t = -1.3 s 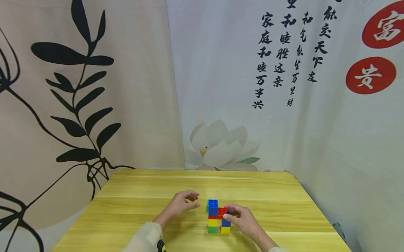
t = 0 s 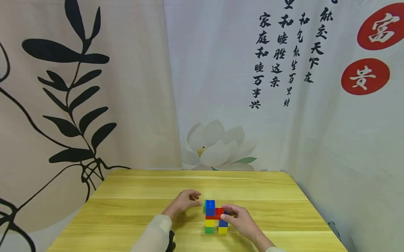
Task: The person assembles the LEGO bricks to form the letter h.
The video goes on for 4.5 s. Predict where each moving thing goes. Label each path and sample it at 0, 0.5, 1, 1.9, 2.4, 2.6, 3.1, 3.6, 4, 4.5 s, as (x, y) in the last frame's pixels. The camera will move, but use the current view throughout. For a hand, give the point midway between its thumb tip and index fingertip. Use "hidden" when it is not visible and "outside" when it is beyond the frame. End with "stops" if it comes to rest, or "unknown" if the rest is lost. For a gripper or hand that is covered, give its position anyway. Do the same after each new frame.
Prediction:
green square LEGO brick: (205, 208) (205, 208) (205, 203) (203, 204) (200, 201) (200, 200) (199, 199) (201, 197) stops

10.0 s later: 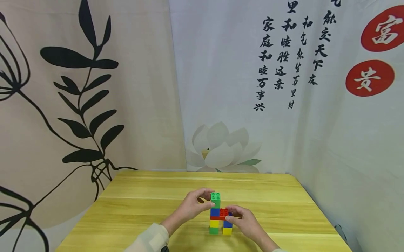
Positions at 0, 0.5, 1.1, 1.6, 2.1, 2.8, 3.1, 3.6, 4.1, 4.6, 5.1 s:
green square LEGO brick: (216, 200) (216, 200) (216, 200) (216, 200) (216, 200) (216, 198) (213, 193) (211, 191) (209, 190) (208, 192) (207, 194)
multicolored LEGO arch structure: (218, 218) (218, 218) (218, 218) (218, 218) (218, 218) (218, 216) (216, 214) (215, 211) (213, 211) stops
left hand: (211, 197) (210, 198) (208, 204) (209, 212) (208, 212) (208, 209) (206, 206) (204, 207) (203, 208) (201, 210) (200, 211)
right hand: (222, 212) (221, 213) (225, 214) (228, 217) (227, 218) (226, 217) (224, 216) (223, 216) (221, 218) stops

